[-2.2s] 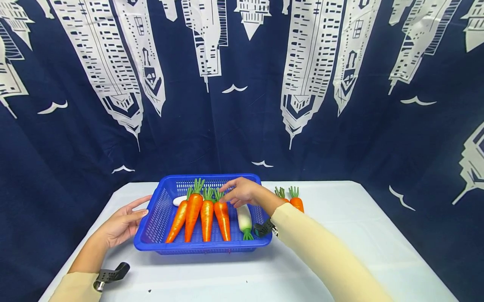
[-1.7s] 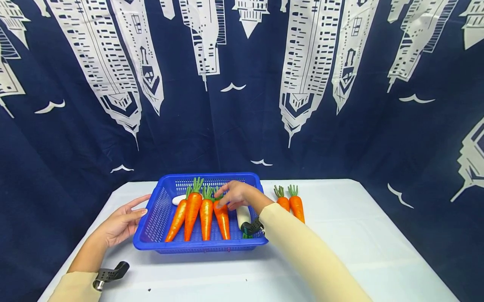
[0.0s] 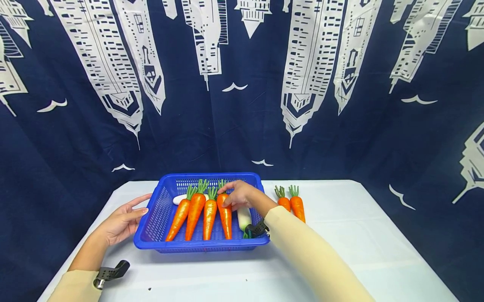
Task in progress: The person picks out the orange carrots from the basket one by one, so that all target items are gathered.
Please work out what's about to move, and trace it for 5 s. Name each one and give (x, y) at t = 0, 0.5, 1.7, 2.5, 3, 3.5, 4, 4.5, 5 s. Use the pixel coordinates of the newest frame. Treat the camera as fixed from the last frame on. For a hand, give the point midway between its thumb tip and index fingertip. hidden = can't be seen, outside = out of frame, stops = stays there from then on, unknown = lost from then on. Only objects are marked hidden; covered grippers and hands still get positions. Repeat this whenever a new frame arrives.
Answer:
orange carrot: (225, 211) (225, 204) (251, 195) (271, 196) (285, 200) (300, 204) (308, 208) (311, 210) (311, 213)
right hand: (225, 201) (226, 191) (253, 179) (274, 179) (289, 183) (303, 186) (309, 191) (313, 195) (312, 199)

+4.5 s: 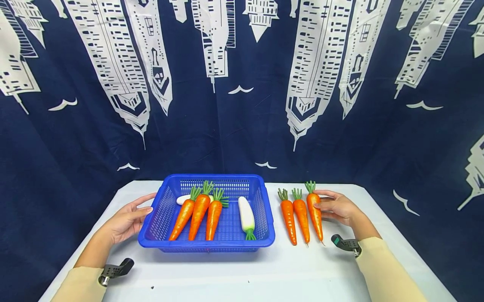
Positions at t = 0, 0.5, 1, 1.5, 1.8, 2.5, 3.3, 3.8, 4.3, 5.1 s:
right hand: (316, 198) (316, 202) (316, 202) (318, 202) (319, 198) (311, 196) (287, 200) (271, 201) (261, 200) (240, 198)

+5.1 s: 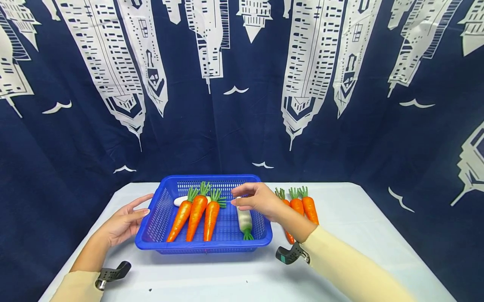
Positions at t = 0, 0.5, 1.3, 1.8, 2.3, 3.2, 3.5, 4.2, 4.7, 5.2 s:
orange carrot: (211, 217) (211, 217) (211, 217) (211, 217) (211, 218) (212, 217) (212, 216) (217, 211) (220, 206) (226, 200)
right hand: (237, 198) (227, 195) (221, 198) (218, 201) (215, 207) (215, 208) (216, 205) (220, 198) (225, 190) (230, 184)

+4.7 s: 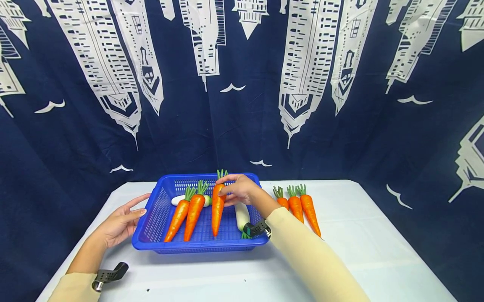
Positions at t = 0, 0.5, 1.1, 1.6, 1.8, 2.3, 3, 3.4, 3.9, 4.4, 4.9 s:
orange carrot: (218, 205) (223, 199) (230, 196) (237, 197) (241, 197) (250, 198) (267, 198) (278, 201) (290, 205) (302, 206) (311, 207)
right hand: (223, 189) (227, 183) (235, 180) (241, 181) (246, 181) (255, 181) (273, 182) (283, 184) (294, 189) (305, 189) (315, 191)

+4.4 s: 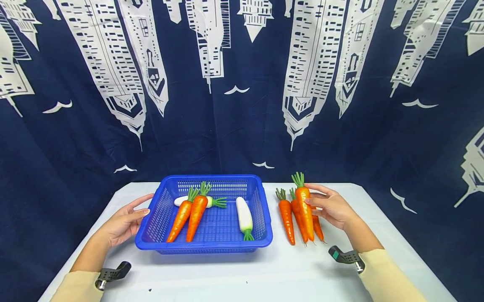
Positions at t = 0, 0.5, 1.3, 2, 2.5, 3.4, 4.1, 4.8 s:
orange carrot: (305, 208) (315, 210) (323, 210) (322, 213) stops
right hand: (308, 191) (318, 193) (326, 194) (326, 201) (328, 201) (330, 195) (312, 196) (288, 198)

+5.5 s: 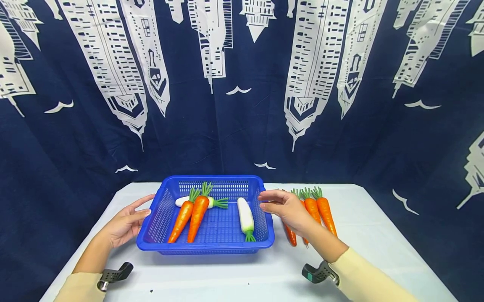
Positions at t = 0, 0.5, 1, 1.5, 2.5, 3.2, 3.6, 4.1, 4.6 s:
right hand: (265, 200) (252, 197) (239, 193) (222, 194) (210, 193) (205, 200) stops

